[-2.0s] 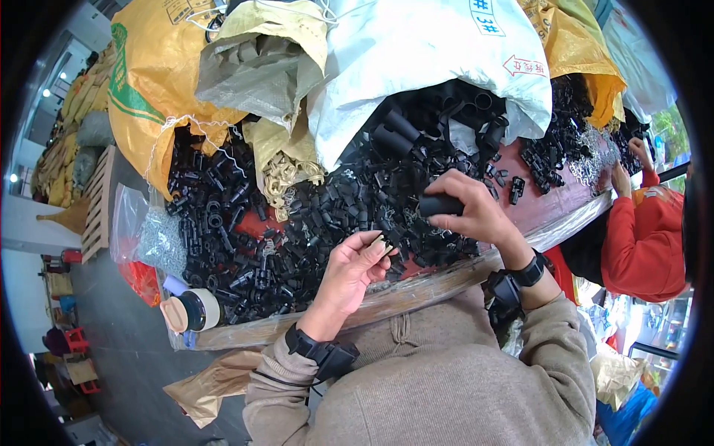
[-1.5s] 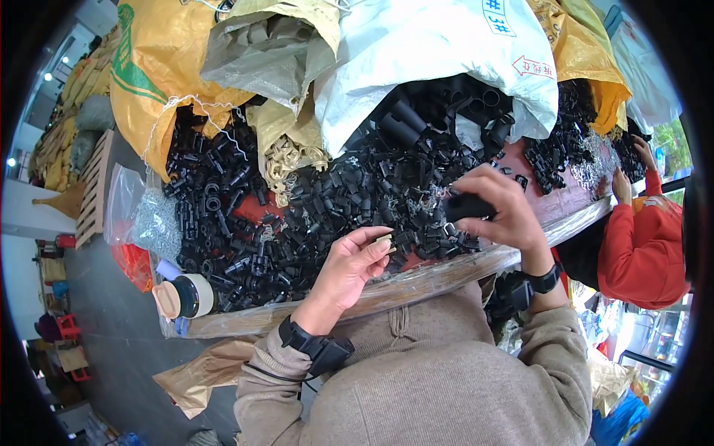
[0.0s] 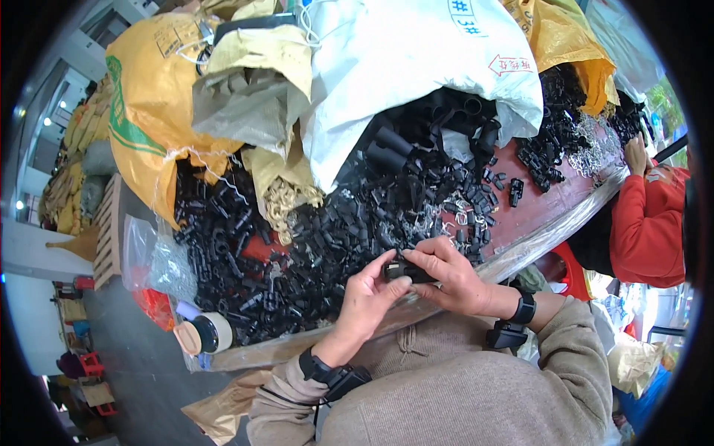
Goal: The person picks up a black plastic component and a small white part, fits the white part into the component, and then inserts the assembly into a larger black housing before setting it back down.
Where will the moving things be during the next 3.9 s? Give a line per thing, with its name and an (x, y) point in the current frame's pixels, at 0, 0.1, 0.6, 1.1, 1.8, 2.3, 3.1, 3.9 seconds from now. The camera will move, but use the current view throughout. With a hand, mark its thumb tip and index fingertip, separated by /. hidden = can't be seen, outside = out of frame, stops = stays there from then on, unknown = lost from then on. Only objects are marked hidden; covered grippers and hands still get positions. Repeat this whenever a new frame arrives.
large black cylindrical housing: (413, 271) (411, 267) (427, 294) (537, 266) hidden hidden hidden hidden
black plastic component: hidden hidden hidden hidden (248, 265) (269, 258) (411, 266) (385, 280)
left hand: (407, 278)/(399, 254) (405, 278)/(388, 245) (415, 292)/(395, 246) (302, 263)/(289, 241) (249, 267)/(241, 259) (251, 265)/(257, 243) (410, 265)/(416, 256) (406, 273)/(400, 269)
right hand: (417, 286)/(407, 251) (414, 286)/(406, 247) (430, 333)/(388, 282) (526, 282)/(529, 257) (474, 256)/(476, 250) (460, 244)/(458, 236) (419, 269)/(417, 253) (413, 268)/(408, 261)

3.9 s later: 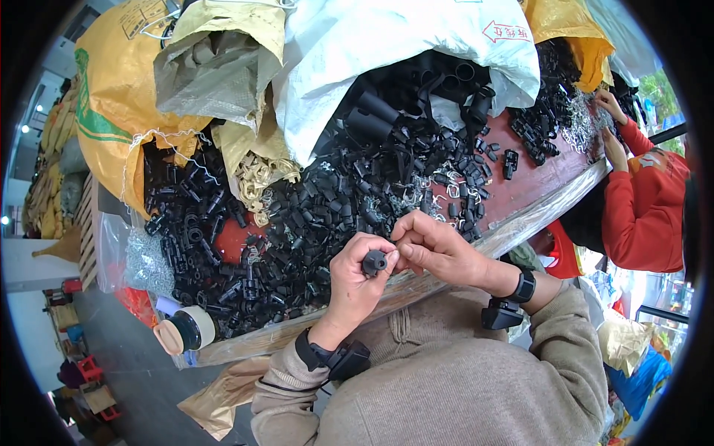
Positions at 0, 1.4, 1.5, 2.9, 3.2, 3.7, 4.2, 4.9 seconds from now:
black plastic component: (374, 262) (385, 246) (383, 243) (379, 237) (364, 222) (355, 200) (370, 192) (360, 177)
left hand: (396, 254)/(390, 249) (382, 242)/(399, 233) (379, 241)/(398, 232) (370, 247)/(383, 237) (356, 232)/(367, 224) (347, 212)/(357, 204) (360, 206)/(370, 191) (349, 192)/(364, 176)
right hand: (404, 248)/(397, 240) (414, 254)/(413, 248) (414, 254)/(414, 248) (414, 200)/(417, 192) (416, 197)/(416, 189) (395, 200)/(402, 197) (385, 196)/(391, 198) (409, 178)/(414, 184)

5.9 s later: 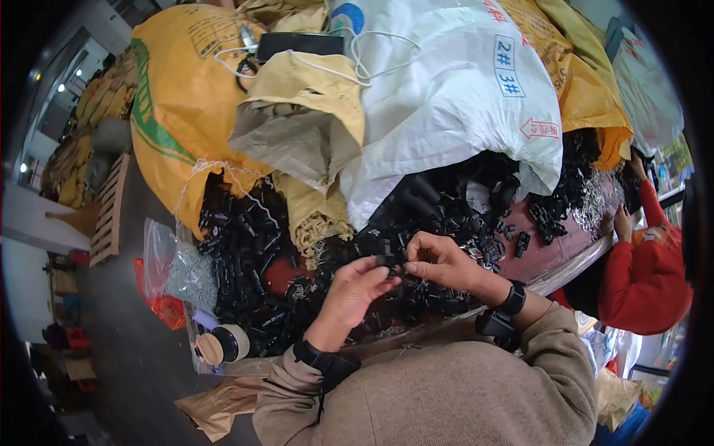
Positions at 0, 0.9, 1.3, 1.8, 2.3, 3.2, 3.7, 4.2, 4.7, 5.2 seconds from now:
black plastic component: (389, 259) (372, 246) (389, 247) (385, 255) (367, 249) (395, 257) (397, 259) (399, 259) (397, 254) (377, 238)
small metal clip: (399, 268) (385, 257) hidden hidden hidden hidden hidden hidden hidden hidden
small cream plastic part: hidden hidden (396, 250) (386, 258) (368, 252) (393, 259) (393, 258) (394, 257) (395, 260) (375, 245)
left hand: (377, 268)/(384, 260) (364, 257)/(373, 250) (380, 257)/(388, 249) (377, 262)/(386, 257) (361, 255)/(371, 253) (385, 261)/(393, 254) (388, 263)/(394, 255) (390, 262)/(397, 255) (388, 255)/(397, 256) (365, 244)/(373, 239)
right hand: (408, 272)/(412, 260) (390, 252)/(397, 248) (403, 244)/(404, 241) (390, 255)/(397, 247) (408, 257)/(414, 245) (410, 258)/(409, 249) (408, 260)/(403, 249) (401, 266)/(401, 249) (413, 243)/(418, 221) (433, 221)/(431, 199)

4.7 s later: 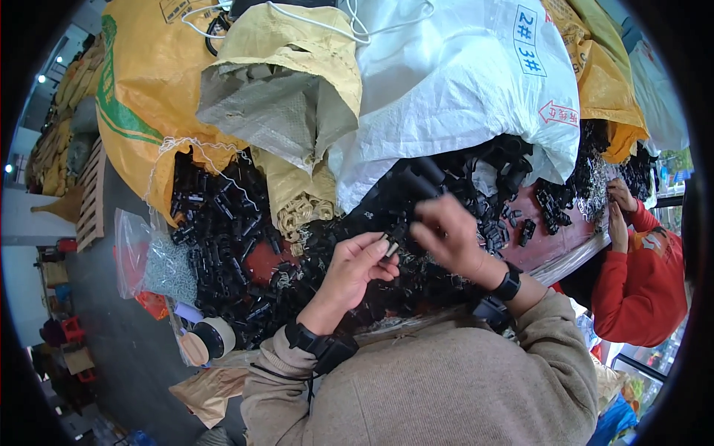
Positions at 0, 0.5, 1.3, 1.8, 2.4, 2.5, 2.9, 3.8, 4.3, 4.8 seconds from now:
large black cylindrical housing: (418, 185) (422, 188) (434, 233) (425, 252) (409, 239) (407, 237) hidden hidden hidden hidden
black plastic component: (394, 242) (372, 224) (394, 244) (390, 242) (385, 239) (384, 237) hidden hidden hidden hidden
small cream plastic part: (392, 249) (369, 231) (384, 248) hidden hidden hidden hidden hidden hidden hidden
black plastic component: hidden hidden hidden hidden hidden hidden hidden hidden (253, 244) (278, 232)
left hand: (384, 244)/(394, 243) (358, 231)/(367, 224) (381, 247)/(388, 236) unknown
right hand: (412, 229)/(420, 206) (434, 203)/(433, 179) (443, 235)/(440, 224) (436, 249)/(432, 249) (414, 243)/(414, 225) (413, 248)/(407, 221) (417, 295)/(387, 249) (540, 300)/(546, 292) (453, 252)/(452, 245) (459, 242)/(460, 237)

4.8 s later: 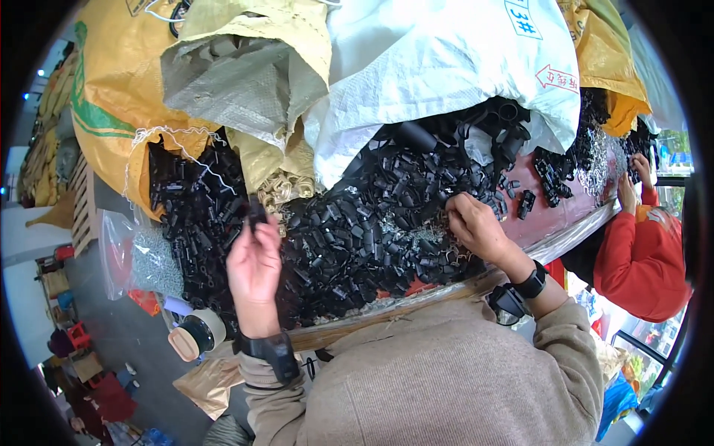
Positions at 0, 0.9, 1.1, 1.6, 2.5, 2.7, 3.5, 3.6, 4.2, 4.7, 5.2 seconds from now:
black plastic component: (257, 214) (359, 226) (373, 233) (370, 224) (399, 221) (398, 215) (375, 217) (372, 216) (354, 211) (355, 214) (361, 216)
left hand: (234, 232)/(248, 212) (383, 230)/(382, 215) (396, 231)/(390, 225) (381, 227)/(394, 219) (402, 217)/(412, 222) (400, 213)/(409, 218) (362, 210)/(372, 208) (364, 212)/(373, 210) (338, 220)/(352, 214) (337, 221)/(355, 217) (343, 221)/(361, 219)
right hand: (454, 215)/(454, 210) (403, 220)/(393, 204) (402, 221)/(391, 205) (404, 236)/(406, 231) (410, 231)/(416, 227) (410, 225)/(415, 221) (435, 203)/(433, 190) (433, 208)/(433, 194) (434, 202)/(433, 195) (433, 186)/(435, 177) (432, 196)/(434, 189)

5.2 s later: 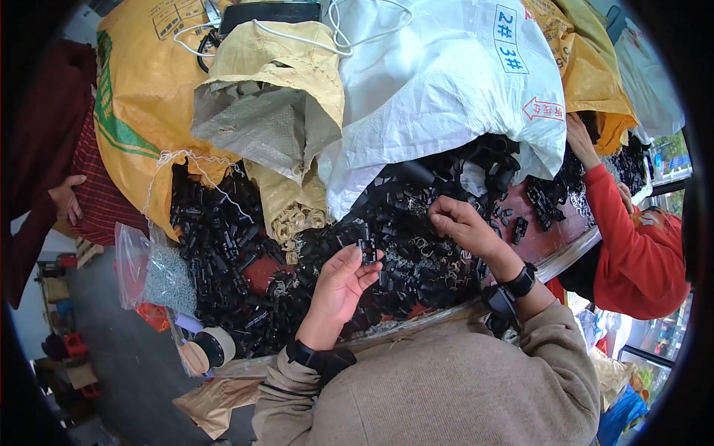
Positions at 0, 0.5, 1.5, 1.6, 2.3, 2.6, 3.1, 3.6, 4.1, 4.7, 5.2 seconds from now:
black plastic component: (367, 244) (373, 249) (380, 241) (381, 247) (375, 247) (388, 252) (383, 256) (300, 269) (303, 262) (353, 269) (366, 271)
small cream plastic part: hidden hidden hidden hidden hidden hidden hidden hidden (327, 269) (379, 273) (372, 274)
left hand: (351, 249)/(366, 247) (358, 252)/(372, 249) (370, 254)/(383, 245) (370, 254)/(383, 246) (368, 257)/(378, 246) (375, 259)/(386, 249) (376, 260)/(384, 253) (308, 270)/(291, 257) (299, 276)/(310, 255) (339, 275)/(352, 261) (356, 276)/(367, 269)
right hand: (431, 225)/(433, 220) (432, 213)/(437, 209) (395, 243)/(396, 240) (397, 247)/(397, 244) (408, 240)/(410, 240) (406, 253)/(407, 251) (400, 263)/(395, 258) (377, 267)/(373, 255) (374, 272)/(369, 257) (385, 272)/(384, 266) (375, 269)/(378, 267)

